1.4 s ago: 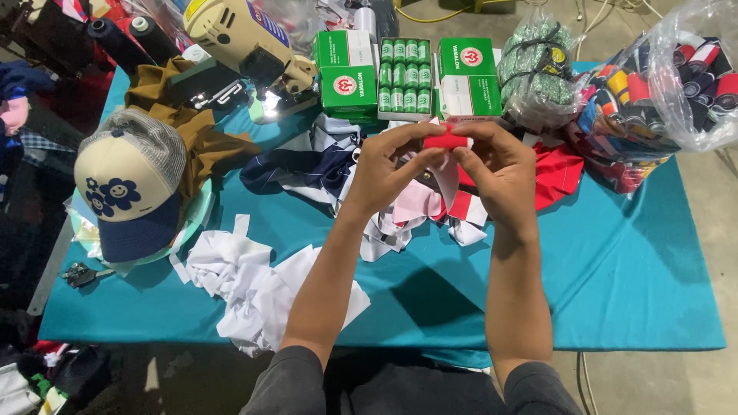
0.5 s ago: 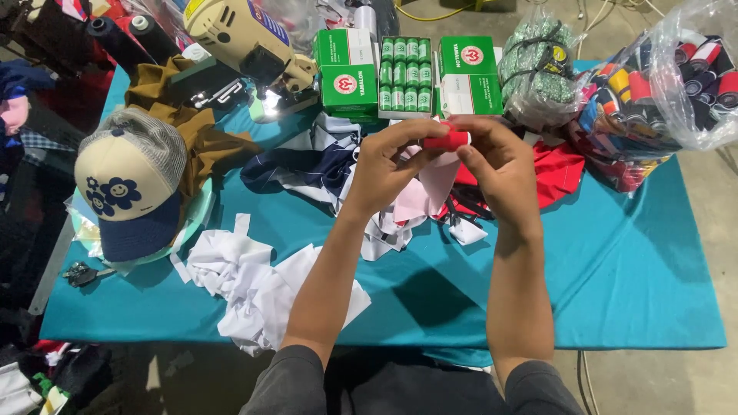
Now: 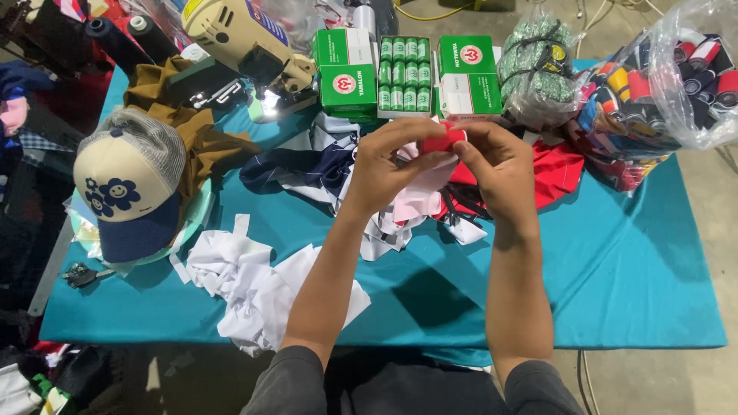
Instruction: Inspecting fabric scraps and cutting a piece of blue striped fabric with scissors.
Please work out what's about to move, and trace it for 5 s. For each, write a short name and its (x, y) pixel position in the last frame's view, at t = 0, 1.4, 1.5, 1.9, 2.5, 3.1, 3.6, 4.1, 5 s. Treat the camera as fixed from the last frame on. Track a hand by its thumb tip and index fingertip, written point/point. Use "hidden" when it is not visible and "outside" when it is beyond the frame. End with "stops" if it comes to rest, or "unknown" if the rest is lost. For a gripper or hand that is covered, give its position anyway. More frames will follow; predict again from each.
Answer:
red and white fabric strip: (442, 143) (504, 149) (459, 162) (395, 123) (431, 139) (447, 148) (454, 134) (451, 129) (446, 137)
left hand: (446, 157)/(448, 128) (456, 159)/(459, 120) (455, 157)/(455, 119) (399, 116)/(389, 103) (445, 151)/(443, 131) (454, 165)/(462, 136) (453, 165)/(430, 85) (439, 144)/(450, 118) (444, 149)/(450, 129)
right hand: (455, 142)/(452, 124) (512, 162)/(516, 139) (464, 177)/(470, 147) (418, 146)/(419, 152) (544, 126)/(526, 79) (459, 146)/(450, 140) (464, 128)/(456, 122) (464, 132)/(466, 103) (458, 141)/(458, 116)

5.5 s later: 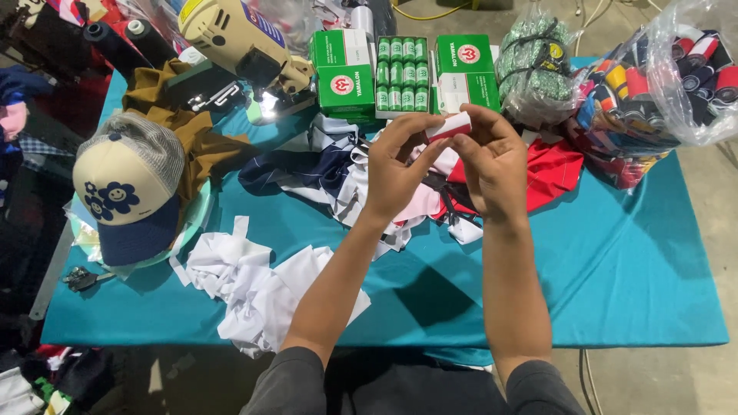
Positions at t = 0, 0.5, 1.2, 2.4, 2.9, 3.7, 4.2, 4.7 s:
red and white fabric strip: (449, 128) (450, 134) (462, 159) hidden hidden hidden hidden hidden
navy striped fabric bundle: (301, 169) (301, 169) (301, 169) (301, 169) (301, 169) (301, 169) (308, 156) (307, 148)
left hand: (448, 142)/(443, 115) (457, 157)/(442, 128) (466, 181)/(473, 126) (444, 166)/(442, 160) (446, 166)/(442, 162) (419, 138)/(418, 131) (328, 132)/(320, 132) (330, 136)/(337, 115)
right hand: (456, 137)/(466, 111) (465, 134)/(462, 122) (472, 151)/(468, 139) unknown

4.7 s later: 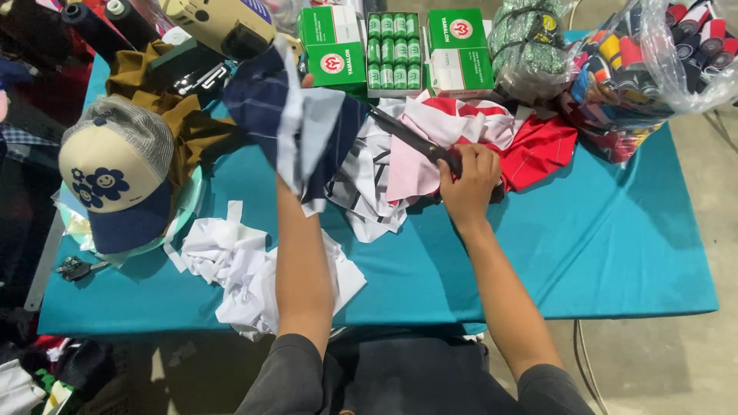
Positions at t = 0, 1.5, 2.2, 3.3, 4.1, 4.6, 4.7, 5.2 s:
navy striped fabric bundle: (294, 124) (428, 179) stops
black scissors: (435, 152) hidden hidden (375, 112) hidden hidden hidden hidden
navy and pale blue fabric strip: hidden (375, 116) (373, 110) (464, 125) (463, 96) (442, 152) (461, 135) (458, 139)
left hand: (318, 114)/(325, 93) (413, 119)/(428, 73) (246, 73)/(273, 45) (346, 146)/(348, 158) (377, 113)/(374, 117) (458, 172)/(464, 110) (455, 161)/(460, 118) (436, 136)/(449, 138)
right hand: (439, 161)/(453, 151) (403, 163)/(413, 124) (507, 125)/(505, 131) (597, 77)/(592, 83) (559, 91)/(571, 66) (446, 161)/(450, 133) (450, 150)/(455, 133) (480, 127)/(468, 126)

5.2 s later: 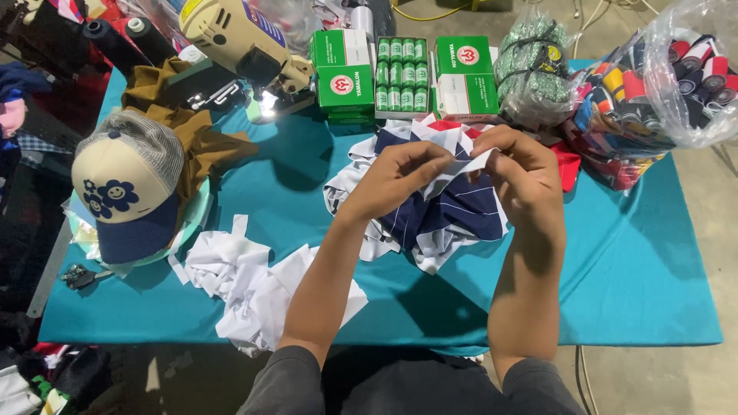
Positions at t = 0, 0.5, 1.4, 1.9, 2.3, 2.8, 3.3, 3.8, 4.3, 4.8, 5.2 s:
navy and pale blue fabric strip: (466, 167) (447, 146) (435, 163) (438, 157) (438, 161) (443, 163) (436, 174) (433, 178) (438, 168) (442, 166) (446, 170)
left hand: (444, 164)/(456, 166) (445, 159)/(441, 149) (438, 149)/(444, 148) (438, 155)/(443, 139) (434, 154)/(441, 142) (430, 151)/(436, 141) (414, 143)/(436, 154) (425, 169)/(440, 159) (431, 159)/(439, 149) (427, 159)/(437, 152) (434, 160)/(448, 155)
right hand: (488, 156)/(475, 154) (454, 149)/(460, 134) (448, 147)/(448, 142) (449, 150)/(452, 141) (444, 155)/(449, 147) (460, 148)/(457, 137) (455, 157)/(449, 157) (444, 169)/(441, 162) (448, 155)/(450, 149) (459, 161)/(457, 154) (464, 164)/(459, 162)

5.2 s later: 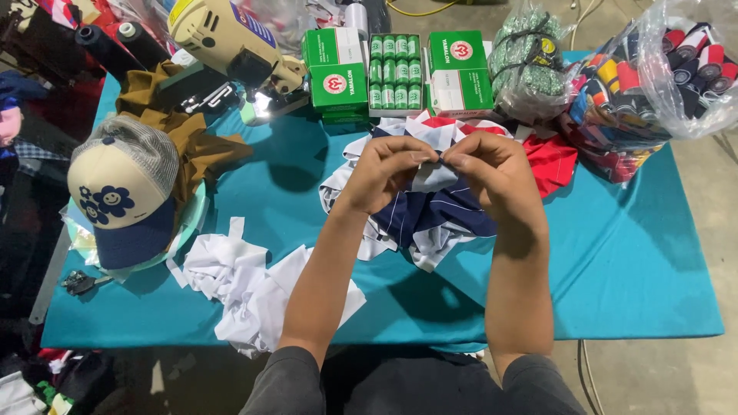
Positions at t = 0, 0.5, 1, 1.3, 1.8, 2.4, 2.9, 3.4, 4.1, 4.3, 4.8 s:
navy and pale blue fabric strip: (436, 167) (423, 172) (435, 162) (432, 163) (437, 168) (436, 172) (436, 170) (433, 158) (432, 152) stops
left hand: (423, 158)/(438, 152) (414, 159)/(428, 150) (421, 158)/(425, 151) (433, 168)/(438, 137) (430, 161)/(437, 149) (435, 163)/(441, 148) (433, 167)/(439, 153) (429, 156)/(434, 140) (427, 150)/(432, 133) stops
right hand: (453, 161)/(449, 159) (442, 160)/(434, 153) (447, 156)/(451, 149) (444, 163)/(447, 154) (448, 161)/(450, 153) (448, 156)/(446, 150) (445, 156)/(447, 153) (439, 152)/(443, 141) (438, 147)/(438, 136) (438, 145)/(438, 133) (437, 142)/(441, 126)

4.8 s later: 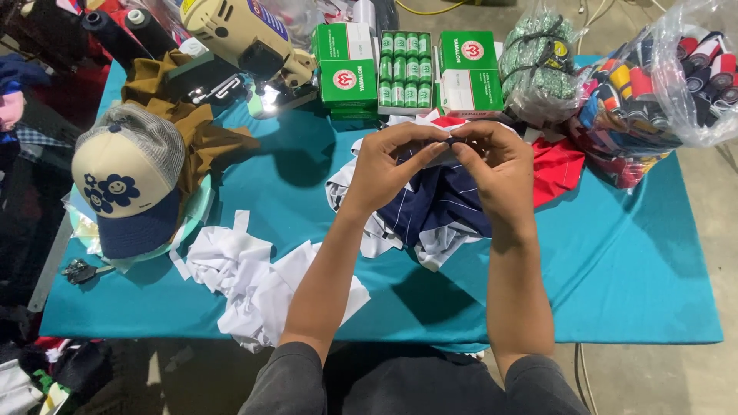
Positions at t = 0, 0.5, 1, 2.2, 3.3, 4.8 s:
navy and pale blue fabric strip: (444, 148) (444, 143) (444, 144) (445, 143) (449, 150) (565, 121)
left hand: (440, 149)/(447, 133) (441, 146)/(449, 142) (442, 147)/(448, 131) (442, 148)/(446, 129) (446, 148)/(457, 135) (393, 161)/(388, 142)
right hand: (453, 141)/(457, 125) (499, 143)/(467, 88) (452, 146)/(454, 132) (452, 145)/(454, 129) (478, 155)/(463, 91) (615, 119)/(624, 114)

